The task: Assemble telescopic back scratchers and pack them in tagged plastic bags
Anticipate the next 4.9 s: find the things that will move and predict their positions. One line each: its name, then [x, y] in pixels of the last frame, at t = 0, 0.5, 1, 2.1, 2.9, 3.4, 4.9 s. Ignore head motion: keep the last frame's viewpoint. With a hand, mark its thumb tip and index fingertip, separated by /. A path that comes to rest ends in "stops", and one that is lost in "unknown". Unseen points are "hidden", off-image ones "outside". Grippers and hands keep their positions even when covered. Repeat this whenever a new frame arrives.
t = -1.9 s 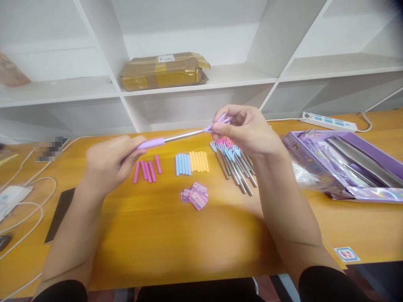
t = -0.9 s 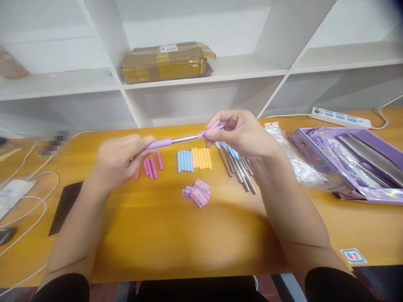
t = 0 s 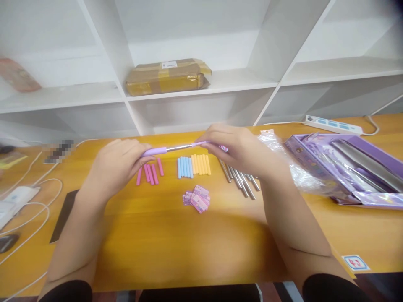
purple telescopic back scratcher: [166, 150] [158, 155] [162, 155] [161, 156] [166, 111] [173, 118] [160, 143]
left hand: [154, 159]/[150, 153] [156, 162]/[158, 156] [157, 161]/[167, 154] [155, 159]/[162, 157] [72, 123]/[75, 125] [96, 129]/[93, 126] [141, 149]/[147, 147]
right hand: [205, 147]/[195, 149] [189, 150]/[187, 151] [185, 154]/[189, 156] [188, 150]/[187, 154] [271, 92]/[272, 100] [275, 103]/[274, 105] [209, 130]/[208, 136]

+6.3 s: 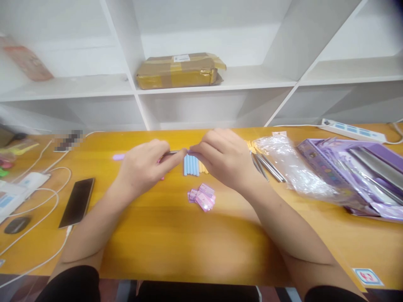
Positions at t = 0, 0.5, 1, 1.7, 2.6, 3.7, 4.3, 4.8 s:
purple telescopic back scratcher: [167, 154] [176, 121] [196, 108] [197, 110] [192, 111] [175, 152] [173, 132] [190, 108]
left hand: [173, 156]/[180, 153] [120, 125]/[118, 126] [95, 122]/[95, 112] [93, 125]/[98, 118] [89, 128]/[89, 119] [178, 151]/[176, 156] [142, 136]/[148, 130] [99, 120]/[97, 116]
right hand: [192, 149]/[197, 155] [257, 110]/[260, 117] [331, 93]/[338, 91] [334, 93]/[337, 89] [318, 92]/[322, 94] [189, 151]/[192, 152] [220, 129]/[223, 130] [311, 96]/[315, 96]

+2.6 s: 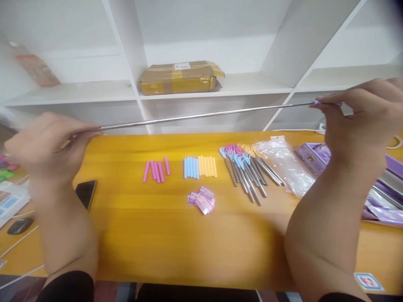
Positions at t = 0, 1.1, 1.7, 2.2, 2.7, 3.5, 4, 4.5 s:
purple telescopic back scratcher: [192, 116] [176, 155] [174, 136] [190, 113] [194, 110] [190, 113] [172, 153] [153, 159]
left hand: [96, 131]/[96, 123] [179, 154]/[177, 159] [145, 139]/[150, 133] [105, 124]/[102, 120] [106, 125]/[105, 120] [101, 125]/[104, 121] [165, 155]/[172, 155] [161, 158]/[157, 164]
right hand: [312, 99]/[316, 101] [189, 154]/[192, 155] [219, 133]/[222, 134] [305, 103]/[310, 103] [312, 104]/[313, 97] [302, 101]/[297, 105] [192, 148]/[186, 155] [271, 136]/[293, 145]

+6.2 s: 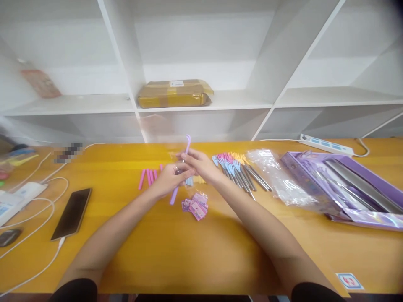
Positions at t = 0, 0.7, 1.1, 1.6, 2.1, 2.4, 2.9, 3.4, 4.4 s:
purple telescopic back scratcher: [180, 169] [214, 174] [212, 169] [210, 166] [207, 170] [193, 161] [179, 154] [164, 151] [157, 149]
clear plastic bag: [161, 141] [113, 130] [121, 132] [134, 142] [159, 156] [147, 145] [143, 143] [125, 138] [142, 144]
left hand: [196, 172]/[196, 175] [167, 148]/[162, 146] [163, 146]/[157, 149] [173, 148]/[169, 151] [184, 162]/[180, 162] [168, 148]/[164, 148] [168, 147]/[165, 148] [168, 147]/[166, 149] [172, 149]/[171, 151]
right hand: [180, 154]/[180, 158] [191, 172]/[194, 185] [190, 166]/[194, 178] [187, 165]/[183, 161] [189, 173]/[191, 139] [192, 167]/[189, 159] [191, 160]/[194, 171] [196, 162]/[194, 163] [188, 161]/[198, 149]

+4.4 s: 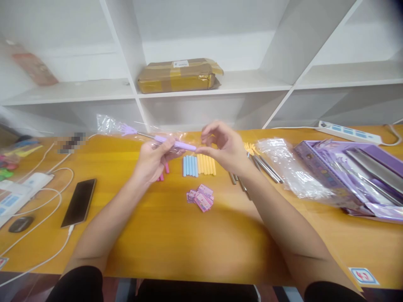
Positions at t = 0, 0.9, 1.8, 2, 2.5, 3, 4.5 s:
purple telescopic back scratcher: [159, 138] [160, 134] [166, 133] [164, 133] [159, 131] [164, 135] [168, 133]
clear plastic bag: [142, 133] [156, 129] [157, 123] [155, 123] [147, 122] [156, 126] [156, 119]
left hand: [176, 137]/[174, 141] [180, 142]/[179, 143] [191, 155]/[186, 156] [194, 160]/[188, 160] [193, 162]/[189, 159] [194, 160]/[185, 167] [187, 164]/[181, 171]
right hand: [194, 152]/[205, 138] [195, 159]/[194, 164] [190, 155]/[191, 157] [190, 155]/[190, 158] [187, 154]/[193, 152] [189, 154]/[199, 163] [189, 155]/[197, 166]

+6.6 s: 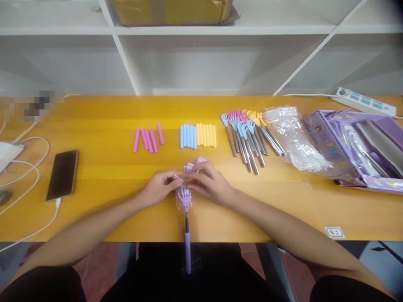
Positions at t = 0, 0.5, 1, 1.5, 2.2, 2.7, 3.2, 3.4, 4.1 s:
small purple label tag: hidden hidden hidden [204, 161] [206, 160] [209, 155] [190, 167] [188, 170] [188, 179]
left hand: [184, 179]/[179, 187] [188, 183]/[182, 189] [189, 194]/[193, 173] [187, 194]/[192, 165] [177, 181]/[191, 162] [175, 180]/[192, 163] [162, 169]/[190, 163] stops
right hand: [190, 186]/[185, 175] [192, 183]/[187, 179] [196, 164]/[195, 164] [205, 166]/[207, 161] [206, 166]/[205, 158] [210, 154]/[215, 155] [197, 168]/[198, 166] [198, 169]/[194, 168] [197, 174]/[188, 173]

